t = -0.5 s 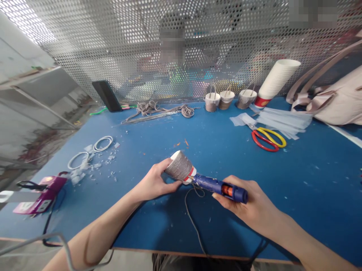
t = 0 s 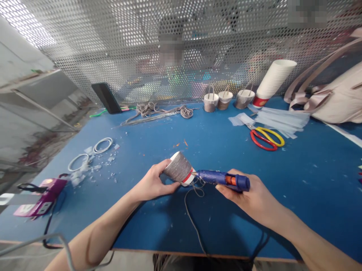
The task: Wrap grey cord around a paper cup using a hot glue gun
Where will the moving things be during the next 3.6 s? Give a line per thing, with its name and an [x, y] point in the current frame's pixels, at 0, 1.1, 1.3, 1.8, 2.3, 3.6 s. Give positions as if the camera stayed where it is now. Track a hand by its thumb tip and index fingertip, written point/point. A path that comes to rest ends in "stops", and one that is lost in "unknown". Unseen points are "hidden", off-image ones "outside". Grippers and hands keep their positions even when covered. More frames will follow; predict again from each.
paper cup wrapped in grey cord: [180, 169] [169, 156] [170, 159] [177, 167] [183, 176] [184, 179]
blue hot glue gun: [223, 179] [220, 150] [220, 156] stops
loose length of grey cord: [194, 189] [194, 189] [194, 189] [187, 194] [186, 200] [187, 205]
left hand: [180, 182]/[181, 172] [172, 167]/[169, 161] [174, 169]/[170, 164] [181, 179]/[175, 171] [190, 187]/[184, 179] [189, 189]/[184, 184]
right hand: [218, 184]/[231, 192] [217, 159]/[220, 150] [238, 159]/[242, 143] [190, 184]/[195, 174] [198, 184]/[194, 188] [199, 184]/[196, 189]

